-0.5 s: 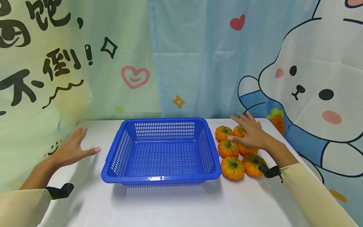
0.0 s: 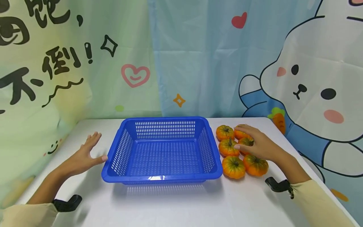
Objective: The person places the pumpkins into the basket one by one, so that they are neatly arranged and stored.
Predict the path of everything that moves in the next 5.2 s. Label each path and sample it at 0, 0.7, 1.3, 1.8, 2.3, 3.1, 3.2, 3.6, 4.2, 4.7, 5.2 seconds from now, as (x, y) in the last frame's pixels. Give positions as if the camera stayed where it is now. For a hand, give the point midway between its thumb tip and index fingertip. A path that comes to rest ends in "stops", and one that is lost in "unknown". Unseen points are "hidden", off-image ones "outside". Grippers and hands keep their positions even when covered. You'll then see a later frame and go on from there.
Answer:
small orange pumpkin: (234, 167) (234, 167) (230, 170) (228, 170) (228, 172) (235, 156) (236, 153) (231, 145) (212, 140) (197, 138) (185, 136)
left hand: (111, 143) (124, 152) (127, 158) stops
right hand: (237, 137) (239, 152) (233, 158) (228, 161) (227, 162) (239, 147) (240, 143) (237, 136) (216, 131) (200, 130) (188, 128)

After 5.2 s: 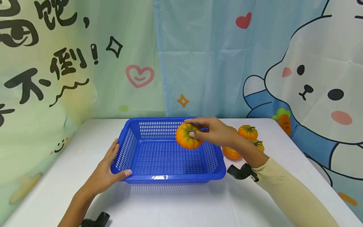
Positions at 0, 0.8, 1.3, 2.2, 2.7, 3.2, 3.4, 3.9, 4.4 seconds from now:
small orange pumpkin: (189, 136) (172, 135) (166, 145) (154, 158) (143, 167) (142, 167) (140, 167) stops
right hand: (192, 128) (174, 129) (167, 139) (155, 152) (144, 159) (144, 163) (145, 163) stops

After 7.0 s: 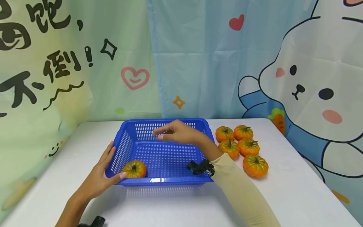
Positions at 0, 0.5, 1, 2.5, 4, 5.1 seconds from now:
small orange pumpkin: (229, 149) (229, 149) (229, 149) (229, 149) (226, 152) (222, 157)
right hand: (161, 136) (171, 132) (182, 132) (225, 134) (228, 137) (221, 147)

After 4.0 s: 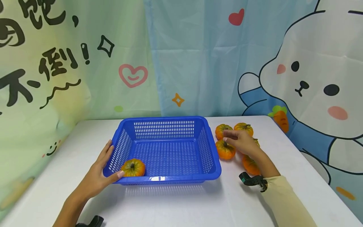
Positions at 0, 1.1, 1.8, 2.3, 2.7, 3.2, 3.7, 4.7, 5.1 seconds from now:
small orange pumpkin: (225, 149) (222, 155) (221, 144) (222, 136) (224, 130) (218, 128) (210, 126) (190, 127) (182, 130)
right hand: (227, 135) (220, 144) (223, 135) (227, 129) (228, 123) (222, 120) (214, 119) (192, 119) (183, 122)

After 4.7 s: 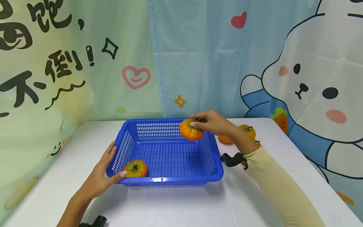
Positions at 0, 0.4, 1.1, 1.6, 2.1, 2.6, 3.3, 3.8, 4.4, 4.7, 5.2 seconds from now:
small orange pumpkin: (192, 129) (184, 132) (172, 140) (167, 146) (162, 154) (162, 168) stops
right hand: (194, 121) (185, 124) (173, 133) (168, 140) (162, 147) (161, 163) (165, 166) (166, 166) (165, 163) (165, 159) (167, 152)

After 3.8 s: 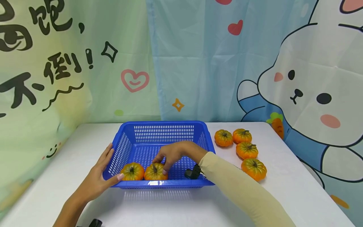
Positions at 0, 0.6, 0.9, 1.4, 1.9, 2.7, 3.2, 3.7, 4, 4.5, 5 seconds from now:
right hand: (163, 169) (162, 166) (162, 162) (163, 155) (169, 148) (186, 136) (201, 129) (214, 125) (220, 125) (230, 125) (228, 129)

